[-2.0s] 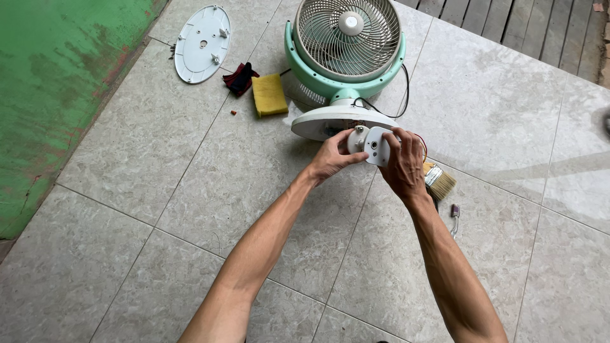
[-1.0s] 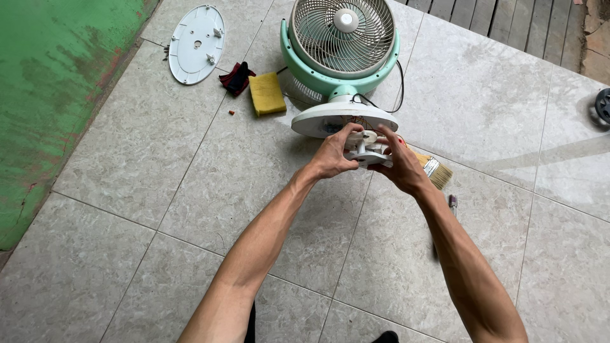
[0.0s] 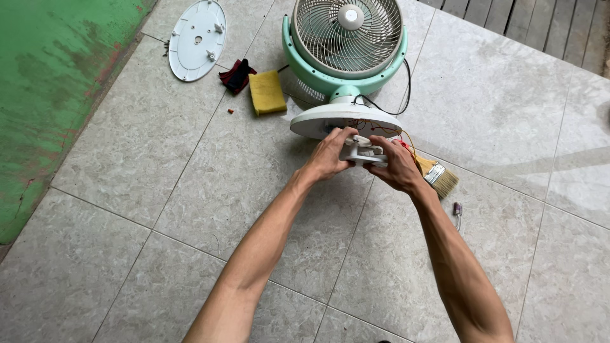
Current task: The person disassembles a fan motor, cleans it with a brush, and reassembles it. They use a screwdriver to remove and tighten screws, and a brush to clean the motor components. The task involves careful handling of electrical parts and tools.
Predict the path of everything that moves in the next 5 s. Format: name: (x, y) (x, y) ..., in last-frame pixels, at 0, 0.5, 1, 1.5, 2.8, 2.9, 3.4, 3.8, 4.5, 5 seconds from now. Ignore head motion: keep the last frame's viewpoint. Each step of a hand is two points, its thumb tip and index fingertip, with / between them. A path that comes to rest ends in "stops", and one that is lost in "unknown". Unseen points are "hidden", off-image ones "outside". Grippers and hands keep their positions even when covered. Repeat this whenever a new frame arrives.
mint green and white fan: (345, 65) (345, 65) (345, 65) (345, 65) (346, 65) (345, 65) (345, 70) (341, 78) (334, 84) (335, 82)
white motor bracket with wires: (364, 152) (355, 145) (353, 145) (355, 143) (367, 135) (367, 135) (366, 133) (361, 140) (362, 144) (372, 143)
left hand: (352, 166)/(357, 135) (340, 154)/(332, 122) (342, 154)/(337, 126) (341, 154)/(341, 123) (336, 106)/(354, 95) (337, 104)/(351, 96) (334, 93)/(352, 86) (325, 98)/(343, 95) (327, 100)/(342, 95) (333, 96)/(344, 92)
right hand: (366, 169)/(371, 138) (360, 155)/(361, 130) (359, 153)/(363, 137) (359, 153)/(360, 125) (371, 143)/(373, 118) (371, 143)/(377, 122) (370, 139)/(373, 125) (367, 145)/(364, 124) (366, 144)/(363, 128) (374, 146)/(381, 133)

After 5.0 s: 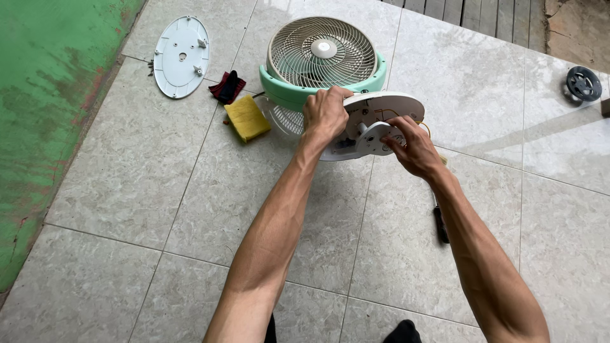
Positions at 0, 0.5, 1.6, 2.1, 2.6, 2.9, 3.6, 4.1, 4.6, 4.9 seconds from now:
mint green and white fan: (334, 86) (332, 86) (340, 83) (344, 82) (345, 77) (343, 75) (335, 75) stops
white motor bracket with wires: (379, 138) (379, 136) (396, 129) (398, 122) (390, 105) (384, 98) (372, 98) (370, 99) stops
left hand: (336, 98)/(345, 93) (338, 102)/(348, 96) (340, 102)/(350, 90) (339, 104)/(350, 89) (348, 119)/(348, 109) (360, 119)/(339, 84) (351, 120)/(339, 64) (335, 126)/(340, 65) (353, 128)/(336, 65) (361, 126)/(333, 63)
right hand: (381, 141)/(386, 128) (382, 136)/(381, 124) (386, 140)/(410, 139) (389, 137)/(406, 133) (381, 115)/(380, 110) (376, 106)/(370, 104) (394, 99)/(374, 100) (397, 98)/(372, 100) stops

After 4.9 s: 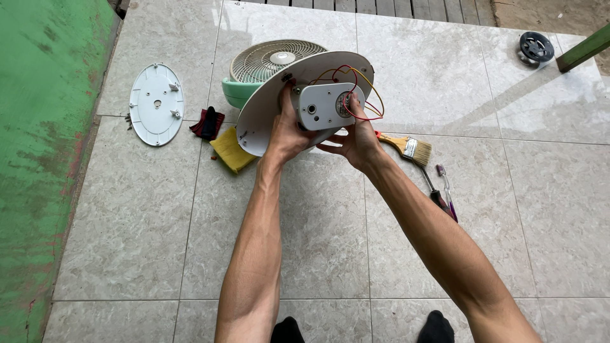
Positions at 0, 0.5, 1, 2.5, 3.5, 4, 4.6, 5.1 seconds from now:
white motor bracket with wires: (329, 105) (325, 106) (323, 103) (325, 97) (323, 73) (306, 63) (334, 82) (338, 89)
left hand: (331, 131)/(290, 78) (325, 128)/(297, 88) (320, 123)/(305, 88) (313, 122)/(304, 88) (317, 97)/(301, 75) (305, 94)/(286, 86) (308, 103)/(292, 79) (289, 102)/(300, 96)
right hand: (356, 97)/(333, 102) (338, 108)/(334, 103) (327, 129)/(340, 101) (335, 115)/(323, 114) (332, 100)/(336, 94) (328, 106)/(333, 99) (342, 111)/(339, 99) (350, 118)/(351, 100)

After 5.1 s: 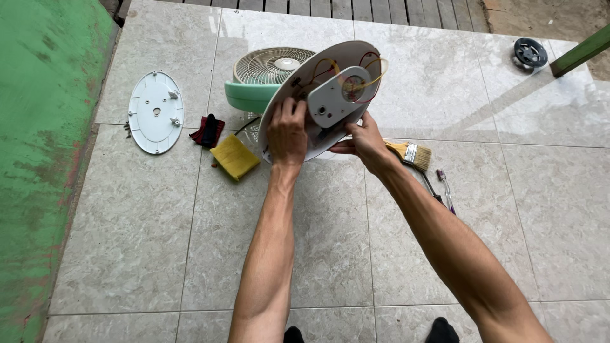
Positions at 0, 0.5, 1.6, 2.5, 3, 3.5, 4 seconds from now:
mint green and white fan: (299, 91) (296, 93) (299, 99) (302, 101) (310, 99) stops
left hand: (290, 110)/(301, 104) (325, 119)/(312, 89) (317, 114)/(307, 107) (338, 131)/(312, 107) (329, 116)/(315, 99) (319, 103)/(318, 108) (346, 120)/(315, 101)

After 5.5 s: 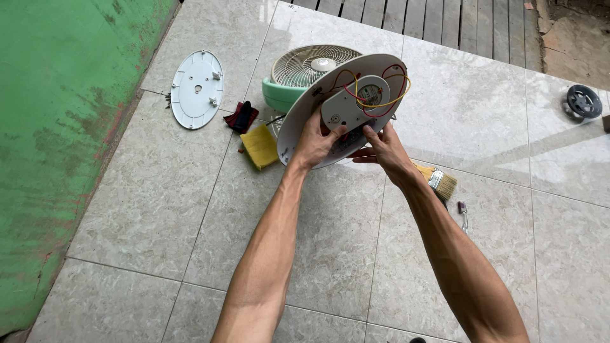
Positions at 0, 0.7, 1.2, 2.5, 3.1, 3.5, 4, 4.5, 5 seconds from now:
mint green and white fan: (328, 97) (324, 94) (330, 92) (342, 98) (344, 96) stops
white motor bracket with wires: (355, 104) (350, 104) (356, 103) (378, 113) (379, 110) (374, 103) (376, 103) stops
left hand: (348, 128)/(339, 101) (336, 126)/(336, 113) (325, 117)/(310, 95) (327, 120)/(336, 103) (327, 117)/(336, 100) (326, 112)/(336, 99) (327, 114)/(337, 99) (331, 113)/(340, 100) (329, 109)/(338, 94)
right hand: (365, 127)/(367, 120) (358, 125)/(360, 119) (372, 112)/(367, 116) (364, 108)/(403, 109) (363, 105)/(412, 94) (358, 104)/(399, 90) (359, 102)/(401, 92) (361, 106)/(409, 89) (380, 132)/(405, 130)

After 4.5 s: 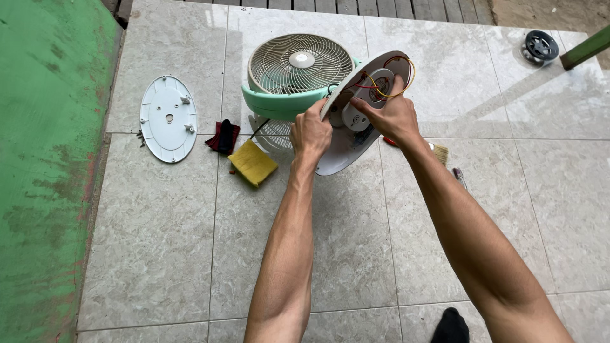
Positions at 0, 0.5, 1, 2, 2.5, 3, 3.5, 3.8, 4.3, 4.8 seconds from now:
mint green and white fan: (326, 93) (326, 93) (343, 94) (327, 71) (310, 66) (301, 70) (298, 71) (294, 73) (299, 74) (307, 86)
white motor bracket with wires: (367, 100) (367, 97) (384, 86) (347, 40) (327, 36) (318, 41) (313, 46) (310, 50) (317, 54) (326, 69)
left hand: (321, 116)/(326, 101) (318, 113)/(323, 96) (331, 104)/(337, 98) (285, 61)/(287, 56) (327, 77)/(313, 48) (313, 60)/(308, 42) (315, 80)/(304, 45) (309, 83)/(287, 39) (312, 81)/(292, 38) (322, 99)/(303, 61)
right hand: (351, 104)/(392, 76) (375, 125)/(396, 117) (384, 106)/(392, 104) (352, 62)/(362, 69) (333, 58)/(345, 59) (348, 60)/(333, 66) (336, 70)/(324, 77) (335, 73)/(324, 77) (339, 77)/(326, 83) (341, 83)/(333, 88)

